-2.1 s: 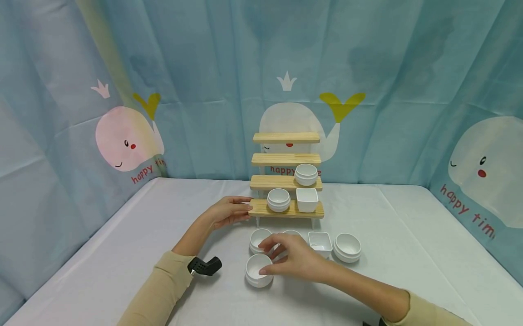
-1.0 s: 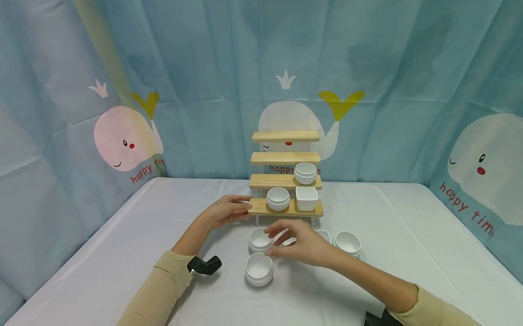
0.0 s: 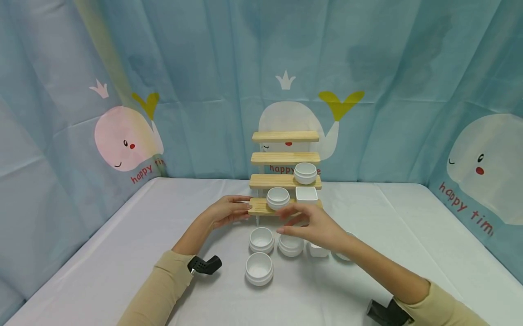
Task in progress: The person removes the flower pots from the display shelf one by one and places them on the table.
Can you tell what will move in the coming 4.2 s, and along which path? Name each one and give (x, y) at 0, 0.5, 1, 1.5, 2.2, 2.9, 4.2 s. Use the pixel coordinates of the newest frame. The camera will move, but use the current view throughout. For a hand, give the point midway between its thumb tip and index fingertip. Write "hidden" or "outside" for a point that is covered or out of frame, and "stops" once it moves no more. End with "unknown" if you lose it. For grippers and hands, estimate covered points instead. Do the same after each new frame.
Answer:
right hand: (273, 224) (282, 213) (291, 202) (299, 192) (308, 184) (312, 179) (307, 170)

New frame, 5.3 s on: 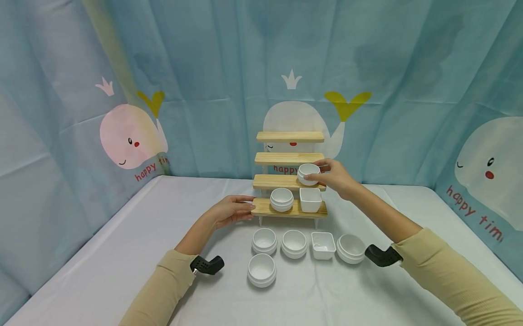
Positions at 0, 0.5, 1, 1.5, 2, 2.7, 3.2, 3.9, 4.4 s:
round white flower pot: (309, 175) (310, 174) (312, 173) (315, 174) (318, 178) (319, 186) (320, 194) (315, 206) (311, 215)
right hand: (306, 170) (306, 170) (310, 168) (313, 169) (314, 174) (316, 182) (317, 191) (312, 204) (308, 213)

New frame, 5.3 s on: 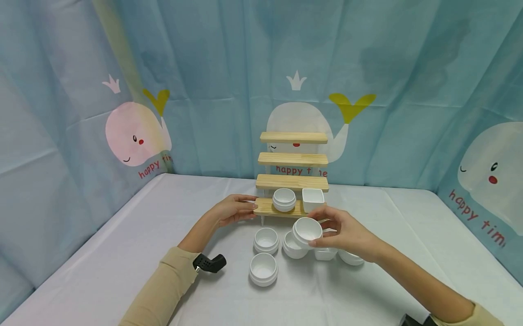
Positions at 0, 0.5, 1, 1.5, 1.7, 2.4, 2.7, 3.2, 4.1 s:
round white flower pot: (307, 233) (304, 241) (302, 248) (301, 257) (300, 260) (299, 267) (298, 268) stops
right hand: (304, 233) (301, 241) (298, 250) (297, 257) (297, 261) (295, 269) stops

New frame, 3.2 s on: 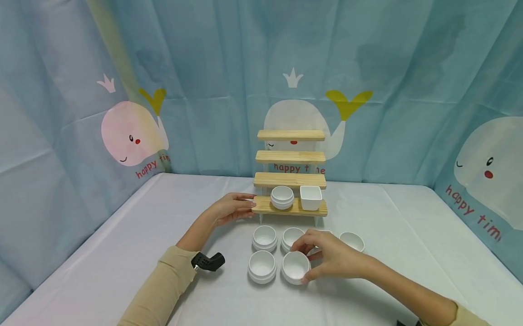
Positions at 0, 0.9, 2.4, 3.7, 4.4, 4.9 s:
right hand: (292, 270) (295, 269) (297, 244) (295, 215) (291, 201) (286, 193)

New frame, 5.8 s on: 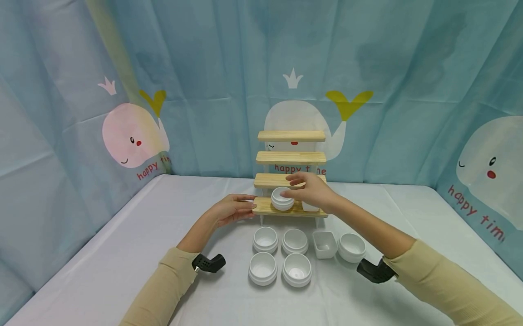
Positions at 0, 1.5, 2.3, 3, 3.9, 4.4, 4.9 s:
right hand: (279, 186) (270, 194) (268, 195) (269, 196) (271, 197) (276, 199) (282, 201)

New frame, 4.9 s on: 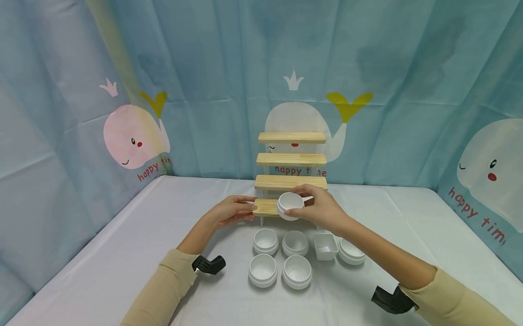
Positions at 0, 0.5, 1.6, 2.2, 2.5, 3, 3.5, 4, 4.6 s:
round white flower pot: (290, 206) (298, 208) (312, 221) (324, 229) (327, 234) (333, 243) (335, 251) (335, 260) (334, 268)
right hand: (283, 203) (290, 205) (305, 219) (318, 226) (323, 231) (328, 241) (330, 252) (331, 259) (330, 268)

